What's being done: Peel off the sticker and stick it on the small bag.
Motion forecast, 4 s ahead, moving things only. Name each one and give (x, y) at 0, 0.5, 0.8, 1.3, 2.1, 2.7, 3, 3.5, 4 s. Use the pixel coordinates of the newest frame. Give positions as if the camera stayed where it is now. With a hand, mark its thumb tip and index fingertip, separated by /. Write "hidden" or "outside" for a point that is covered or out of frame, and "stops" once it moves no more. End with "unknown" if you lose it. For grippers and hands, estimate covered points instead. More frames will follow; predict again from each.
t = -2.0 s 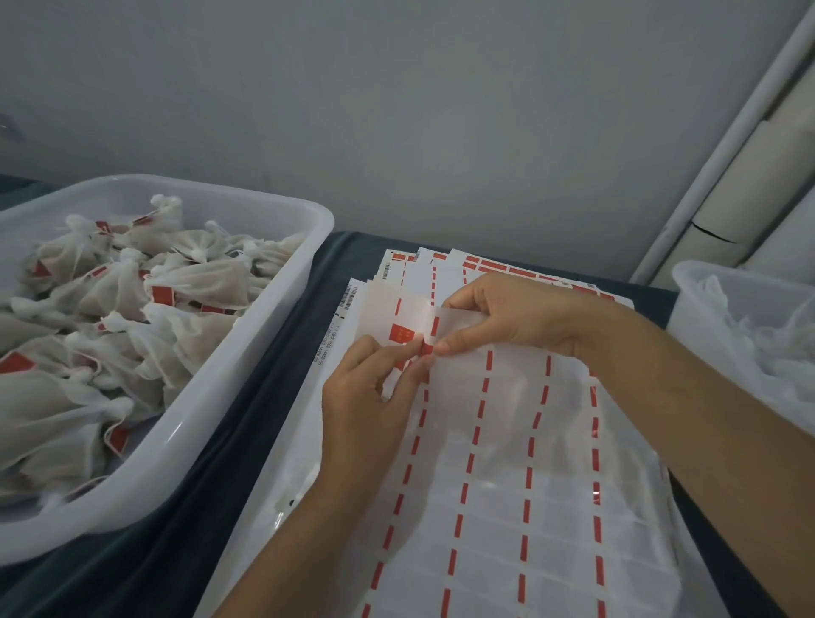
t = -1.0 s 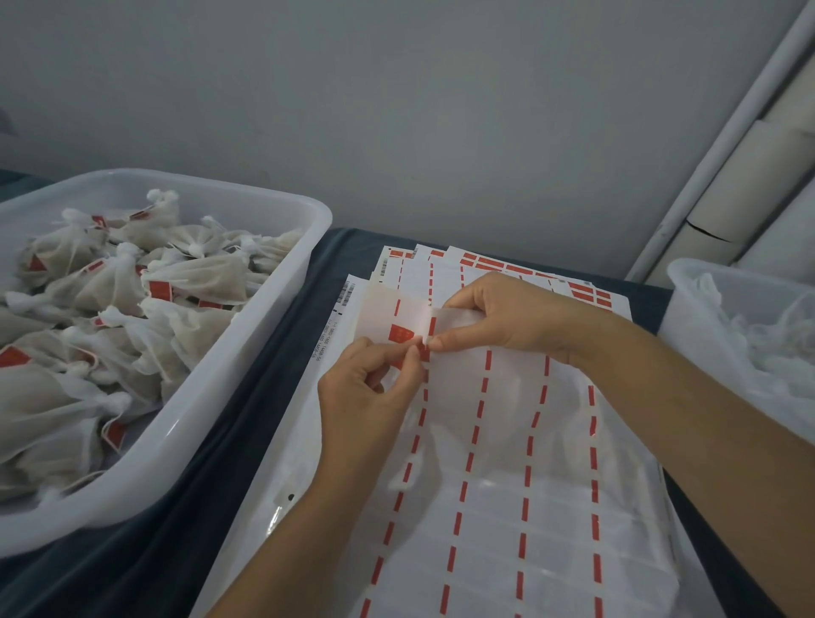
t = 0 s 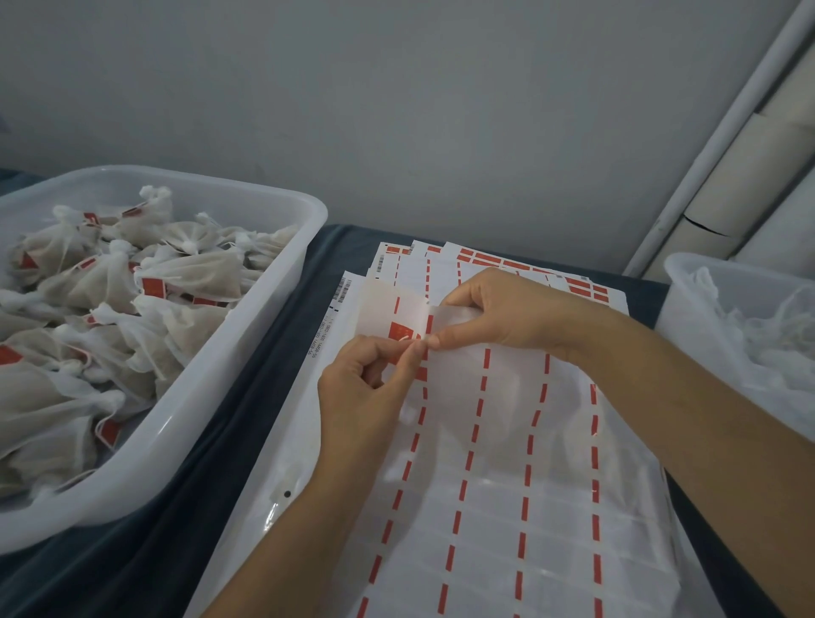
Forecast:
red sticker label: (402, 333) (397, 343) (437, 342) (567, 373) (571, 376) (526, 444) (528, 445) (522, 443) (525, 431)
white sticker backing sheet with red dashes: (493, 469) (484, 467) (486, 501) stops
left hand: (426, 339)/(420, 343) (395, 332)/(397, 338) (454, 361)/(456, 354) (528, 435)/(513, 440) (508, 425)/(512, 433) (516, 440)/(524, 452) (516, 429)/(521, 460) (517, 442)/(514, 459) (531, 435)/(532, 449)
right hand: (414, 336)/(423, 341) (431, 328)/(438, 335) (444, 290)/(453, 321) (573, 378)/(554, 369) (570, 417)/(565, 378) (537, 443)/(518, 440) (535, 447)/(520, 444) (566, 417)/(542, 394) (539, 430)/(509, 418)

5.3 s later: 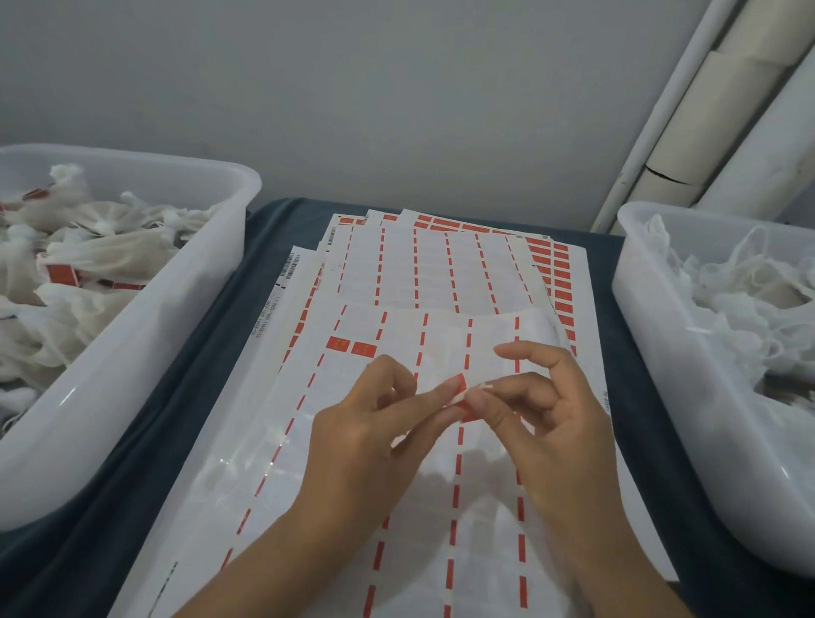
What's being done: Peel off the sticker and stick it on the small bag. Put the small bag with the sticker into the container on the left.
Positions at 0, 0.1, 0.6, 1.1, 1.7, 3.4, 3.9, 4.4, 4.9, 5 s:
red sticker label: (467, 403) (467, 401) (451, 372) (465, 382) (463, 387) (43, 157) (79, 243) stops
small white drawstring bag: hidden hidden (406, 470) (414, 484) (411, 485) (120, 252) (106, 267) stops
small white drawstring bag: hidden hidden hidden hidden hidden hidden (775, 359) (767, 336) (426, 414) (414, 403)
left hand: (466, 397)/(460, 364) (462, 403)/(458, 362) (437, 385)/(446, 372) (448, 392)/(462, 377) (443, 389)/(456, 366) outside unknown
right hand: (468, 394)/(489, 354) (465, 390)/(492, 351) (471, 392)/(504, 332) (479, 393)/(461, 379) (476, 402)/(465, 384) (496, 381)/(491, 353) (735, 366)/(730, 352) (794, 322)/(792, 335) (462, 367)/(447, 377) (438, 375)/(429, 365)

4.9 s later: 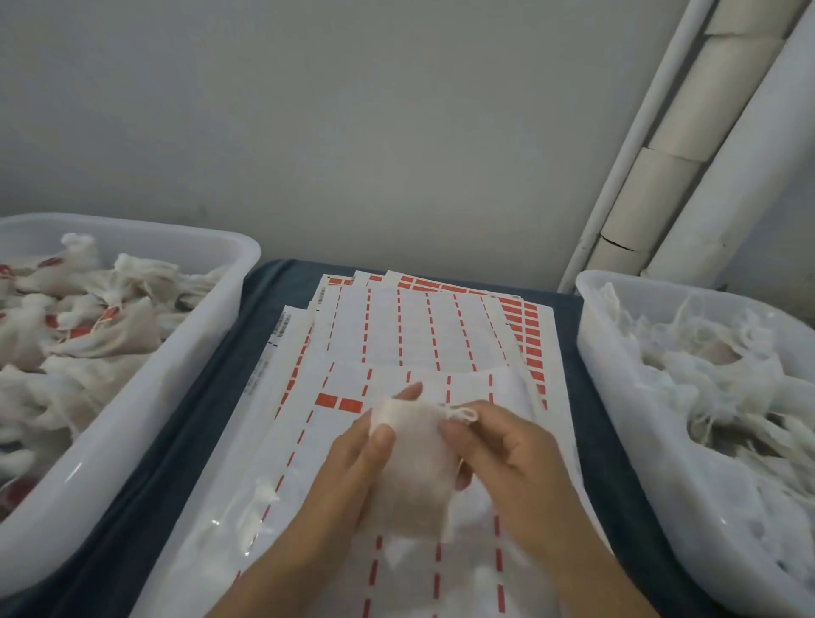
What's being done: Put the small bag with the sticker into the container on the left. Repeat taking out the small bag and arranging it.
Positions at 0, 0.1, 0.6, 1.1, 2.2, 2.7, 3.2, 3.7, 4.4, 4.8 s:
small white drawstring bag: (413, 468) (401, 458) (410, 469) (403, 467) (417, 463) (457, 497) (448, 493) (440, 519) (456, 482) (453, 482)
left hand: (421, 441)/(431, 387) (445, 444)/(450, 427) (420, 432)/(439, 445) (447, 432)/(439, 445) (415, 438)/(397, 487) (451, 477)/(454, 476) (440, 458)/(437, 471) (426, 440)/(417, 424) (465, 464)/(448, 468) (427, 443)/(440, 466)
right hand: (443, 426)/(430, 434) (423, 431)/(415, 422) (449, 437)/(446, 401) (477, 421)/(458, 431) (444, 440)/(435, 432) (450, 441)/(444, 439) (435, 457)/(414, 445) (418, 471)/(391, 481) (444, 444)/(420, 439) (443, 447)/(425, 434)

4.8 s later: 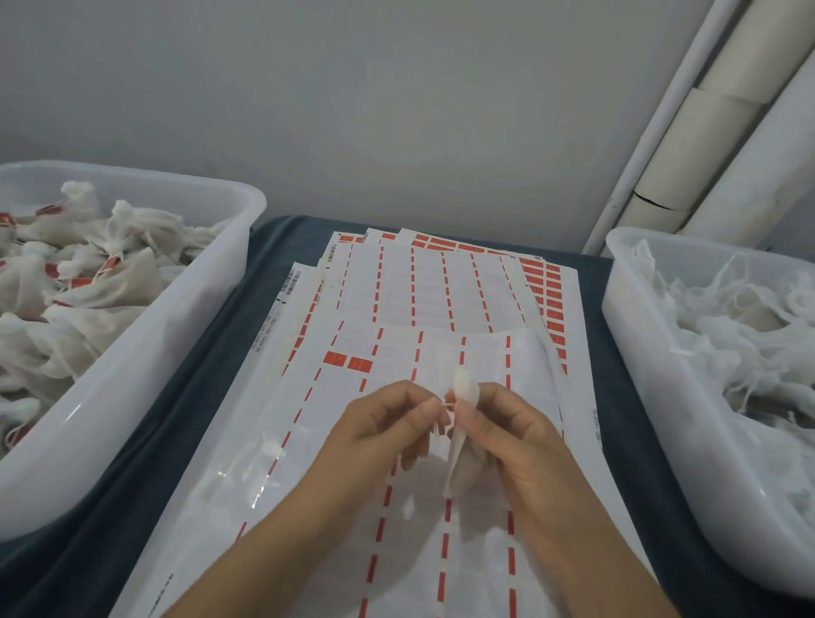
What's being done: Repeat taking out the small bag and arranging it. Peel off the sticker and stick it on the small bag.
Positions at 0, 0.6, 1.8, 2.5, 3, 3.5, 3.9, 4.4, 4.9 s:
red sticker label: (348, 362) (348, 362) (355, 344) (352, 344) (343, 341) (336, 338) (331, 339) (314, 339) (315, 343)
small white drawstring bag: (465, 443) (362, 398) (239, 384) (234, 378) (226, 380) (222, 380) (216, 393) (223, 398) (222, 401)
white sticker backing sheet with red dashes: (419, 487) (419, 487) (424, 433) (422, 436) (417, 436) (414, 435) (412, 434) (403, 432) (409, 436)
left hand: (438, 402)/(451, 427) (302, 312)/(321, 317) (362, 355)/(357, 330) (361, 345)/(365, 323) (356, 359)/(352, 344) (352, 343)/(351, 321) (355, 343)/(337, 334) (352, 338)/(346, 339) (347, 343)/(343, 348)
right hand: (454, 407)/(436, 393) (425, 371)/(419, 346) (365, 337)/(365, 297) (362, 338)/(356, 296) (351, 335)/(356, 286) (349, 337)/(352, 288) (339, 327)/(345, 284) (326, 341)/(330, 279) (331, 342)/(333, 280)

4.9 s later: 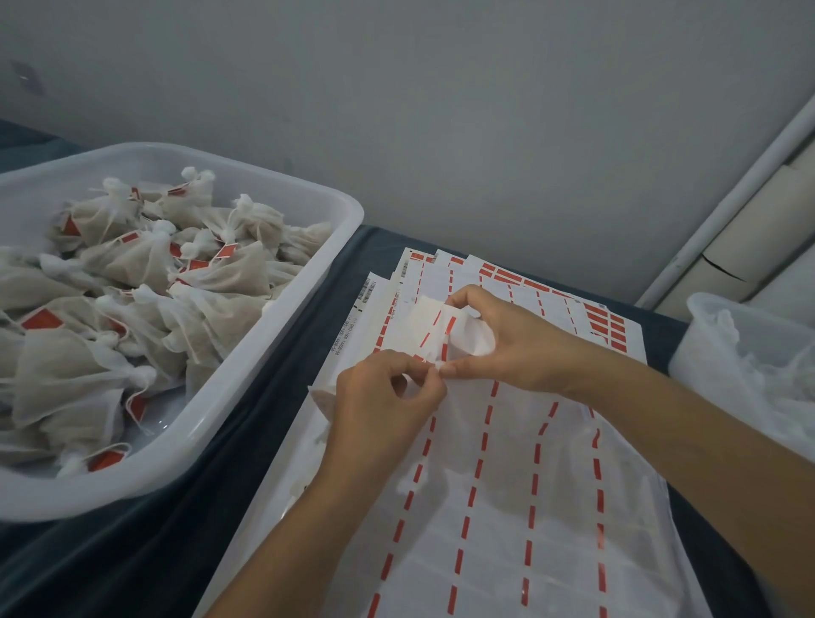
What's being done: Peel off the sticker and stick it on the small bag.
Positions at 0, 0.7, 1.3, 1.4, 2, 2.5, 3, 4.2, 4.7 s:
red sticker label: (427, 364) (435, 334) (518, 412) (532, 419) (546, 459) (566, 445) (537, 446) (542, 445) (552, 452)
small white drawstring bag: (323, 403) (319, 389) hidden hidden hidden (482, 457) (476, 445) (478, 447) (489, 472)
white sticker backing sheet with red dashes: (503, 471) (493, 471) (513, 506) stops
left hand: (443, 366)/(445, 372) (445, 352)/(444, 355) (525, 460)/(515, 442) (540, 458)/(524, 441) (536, 450)/(530, 457) (537, 431)/(534, 426) (529, 433)/(521, 408) (544, 447)/(522, 416) (543, 458)/(546, 425)
right hand: (426, 362)/(436, 303) (453, 357)/(470, 307) (523, 406)/(523, 416) (541, 404)/(540, 416) (564, 453)/(535, 448) (577, 441)/(560, 443) (564, 447)/(526, 430) (554, 449)/(569, 429) (571, 450)/(596, 430)

